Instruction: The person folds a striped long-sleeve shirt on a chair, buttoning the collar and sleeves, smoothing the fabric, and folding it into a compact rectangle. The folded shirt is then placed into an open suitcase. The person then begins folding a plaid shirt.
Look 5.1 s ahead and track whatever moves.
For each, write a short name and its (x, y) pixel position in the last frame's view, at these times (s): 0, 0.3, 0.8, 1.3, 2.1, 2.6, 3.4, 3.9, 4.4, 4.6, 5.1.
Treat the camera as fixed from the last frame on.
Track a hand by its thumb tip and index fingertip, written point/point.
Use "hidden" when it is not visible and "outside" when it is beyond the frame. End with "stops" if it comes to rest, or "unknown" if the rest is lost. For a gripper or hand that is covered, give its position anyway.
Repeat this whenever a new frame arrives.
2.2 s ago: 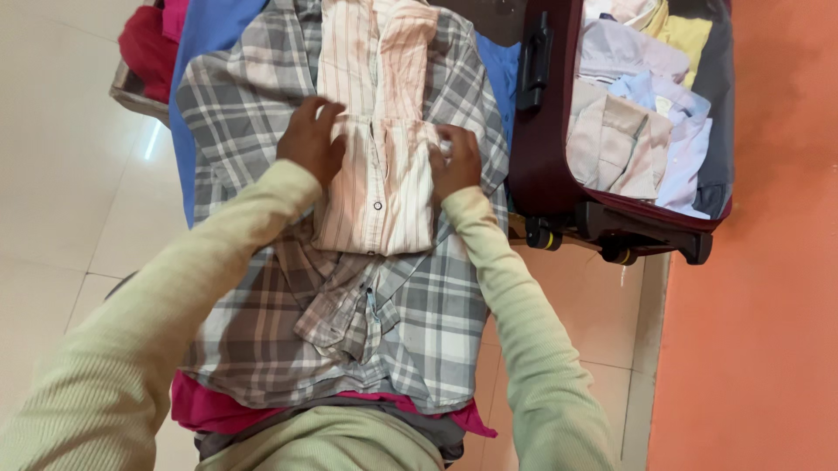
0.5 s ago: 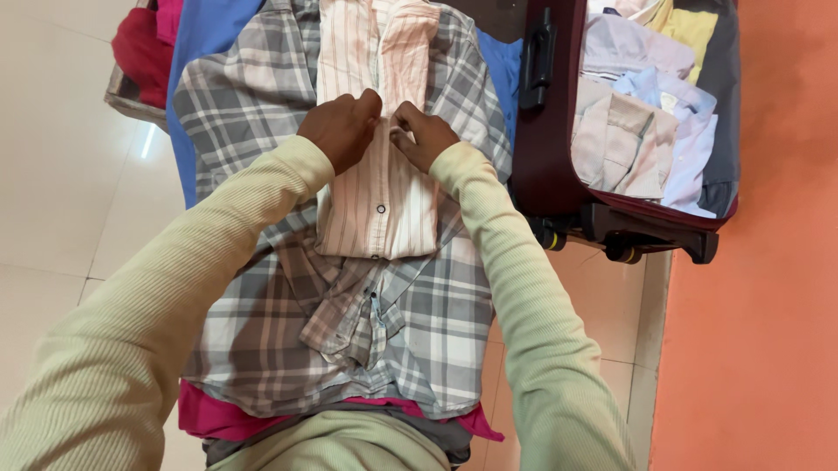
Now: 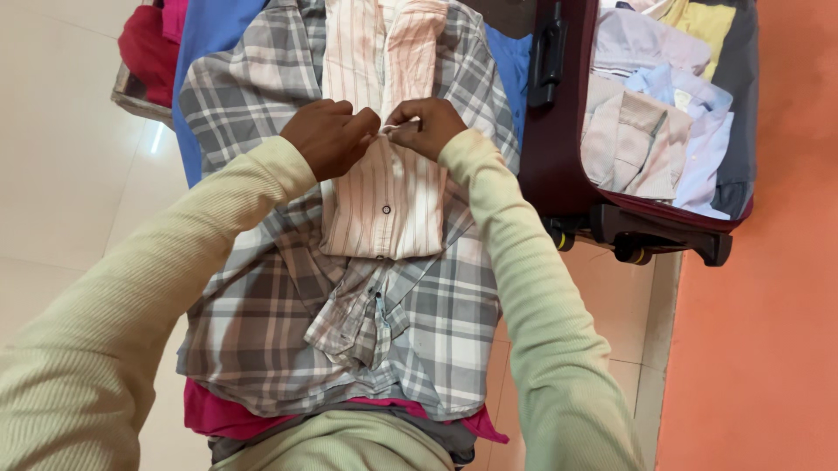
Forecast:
white and pink striped shirt: (384, 135) (383, 133) (379, 130) (375, 122) (374, 124) (372, 119) (377, 133) (376, 153) (377, 167) (393, 133) (388, 114)
left hand: (370, 140)/(364, 129) (380, 118)/(374, 107) (344, 114)/(329, 100) (332, 121)/(329, 116) (292, 85)/(292, 81) (353, 124)/(327, 111) (341, 142)/(320, 130) (313, 163)/(318, 136) (332, 220)/(367, 201) (348, 168)/(349, 159) (338, 114)/(335, 132)
right hand: (394, 136)/(392, 127) (405, 127)/(394, 103) (397, 135)/(386, 121) (371, 185)/(377, 155) (371, 197)/(381, 166) (421, 143)/(426, 129) (421, 159)/(426, 164) (440, 188)/(448, 173) (434, 226)/(407, 203) (434, 173)/(426, 166) (434, 155)/(445, 152)

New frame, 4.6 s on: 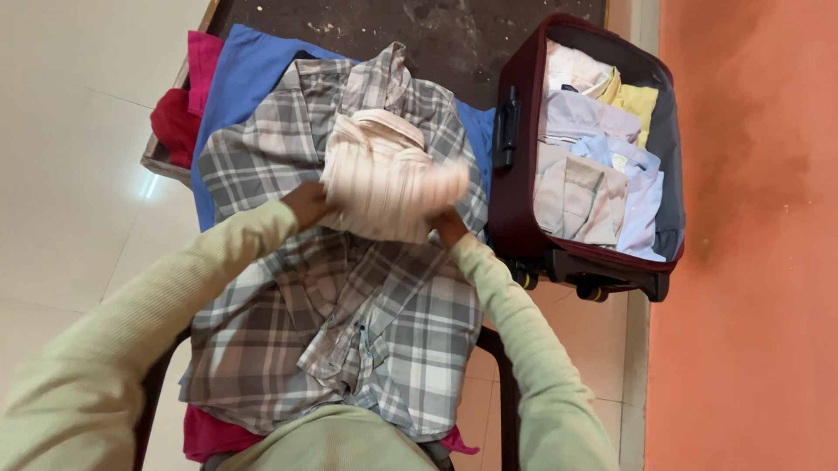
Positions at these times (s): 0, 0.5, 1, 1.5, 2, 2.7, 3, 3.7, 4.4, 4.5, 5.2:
white and pink striped shirt: (384, 177) (380, 160) (381, 161) (433, 132) (397, 230) (392, 258) (377, 264) (359, 272) stops
left hand: (344, 206)/(346, 198) (336, 160)/(333, 176) (331, 167)/(324, 170) (365, 142)/(356, 143) (359, 249)/(353, 239) (370, 246)/(355, 229) (354, 263)/(337, 227) (339, 232)/(352, 224) (337, 258)/(354, 242) (324, 248)/(339, 231) (343, 254)/(319, 211)
right hand: (420, 210)/(412, 204) (420, 195)/(430, 192) (356, 221)/(366, 174) (468, 135)/(469, 130) (427, 287)/(412, 280) (438, 295)/(453, 299) (414, 286)/(431, 270) (382, 262)/(379, 243) (387, 212)/(392, 199) (394, 209)/(401, 196) (401, 253)/(416, 234)

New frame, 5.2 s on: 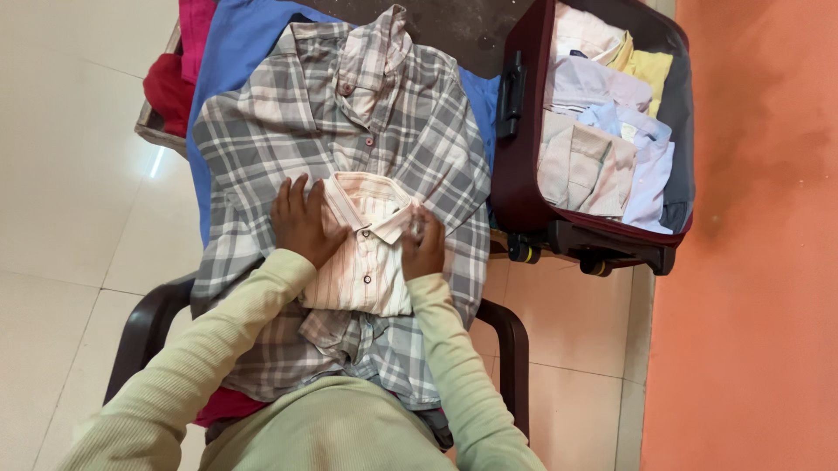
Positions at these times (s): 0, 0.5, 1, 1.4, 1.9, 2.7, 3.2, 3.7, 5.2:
left hand: (344, 228)/(320, 184) (346, 186)/(333, 175) (400, 216)/(400, 199) (407, 188)/(401, 186) (345, 180)/(337, 167) (356, 190)/(347, 180) (355, 190)/(349, 172) (393, 271)/(383, 229) (337, 189)/(313, 175)
right hand: (403, 228)/(419, 209) (402, 190)/(407, 179) (411, 182)/(409, 180) (421, 197)/(419, 182) (411, 198)/(414, 190) (403, 194)/(409, 195) (402, 195)/(406, 193) (399, 197)/(406, 193) (426, 215)/(430, 209)

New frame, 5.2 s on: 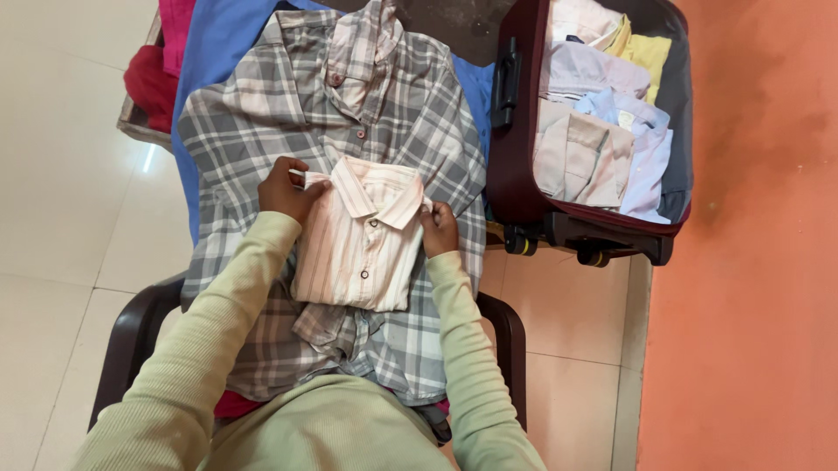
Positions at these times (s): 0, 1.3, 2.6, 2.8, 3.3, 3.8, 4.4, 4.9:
left hand: (326, 185)/(302, 171) (357, 252)/(348, 207) (330, 231)/(318, 194) (316, 208)/(290, 178) (310, 185)/(302, 181) (313, 183)/(302, 179) (378, 253)/(378, 216) (381, 257)/(375, 214)
right hand: (420, 209)/(423, 203) (368, 241)/(399, 204) (390, 237)/(410, 210) (415, 222)/(425, 206) (427, 196)/(420, 194) (422, 196)/(418, 198) (428, 178)/(426, 185) (424, 188)/(425, 190)

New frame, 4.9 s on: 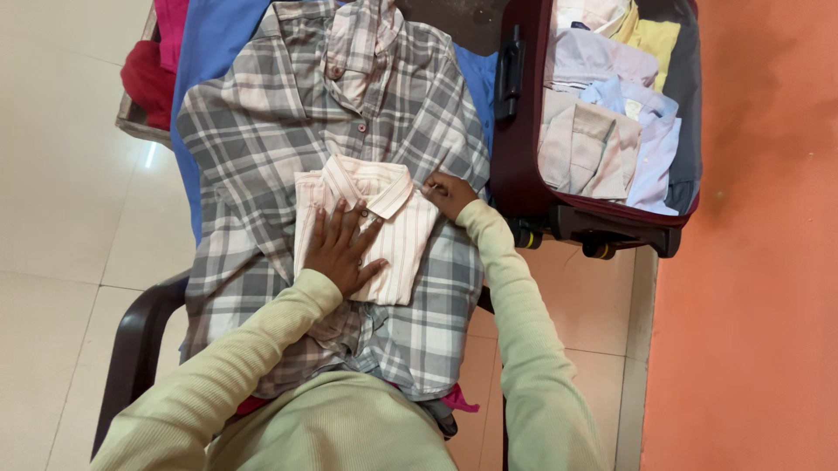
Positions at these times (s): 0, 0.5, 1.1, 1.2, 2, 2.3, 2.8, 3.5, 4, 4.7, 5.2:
white and pink striped shirt: (363, 233) (360, 237) (366, 241) (366, 240) (379, 228) (392, 245) (457, 204) (642, 41) (591, 16) (579, 27) (607, 85)
left hand: (384, 262)/(377, 219) (322, 220)/(295, 194) (315, 201)/(298, 201) (317, 200)/(298, 203) (335, 205)/(320, 179) (347, 207)/(349, 190) (405, 207)/(405, 173) (583, 45)/(567, 42) (539, 23)/outside (544, 55)/(547, 32) (466, 238)/(483, 217)
right hand: (425, 190)/(426, 191) (413, 231)/(429, 224) (421, 239)/(440, 229) (420, 237)/(437, 231) (420, 234)/(423, 214) (424, 246)/(431, 214) (477, 224)/(480, 200) (651, 82)/(704, 46) (576, 69)/(613, 43) (572, 106)/(578, 44) (608, 135)/(617, 96)

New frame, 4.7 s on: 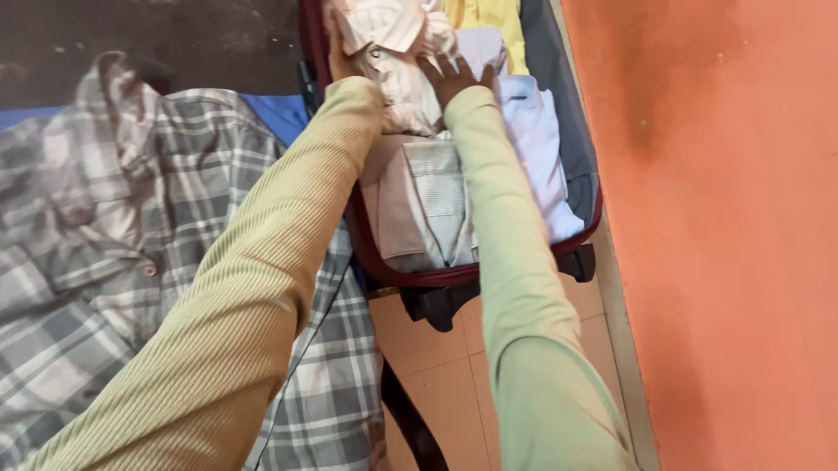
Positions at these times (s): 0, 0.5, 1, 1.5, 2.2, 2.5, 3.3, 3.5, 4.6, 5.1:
white and pink striped shirt: (394, 55) (439, 146) stops
grey plaid shirt: (155, 307) (155, 307) (155, 307) (199, 336) (179, 340) (190, 330) (187, 336) (183, 339) (188, 335) (183, 345)
left hand: (383, 82)/(377, 51) (342, 370)/(353, 340) outside/(213, 453) outside (280, 464)/(285, 449) (268, 452)/(270, 439) (260, 459)/(260, 445) (265, 463)/(262, 445) outside/(270, 468) outside
right hand: (440, 130)/(419, 56) (494, 147)/(489, 101) outside/(302, 435) outside outside outside outside outside outside outside

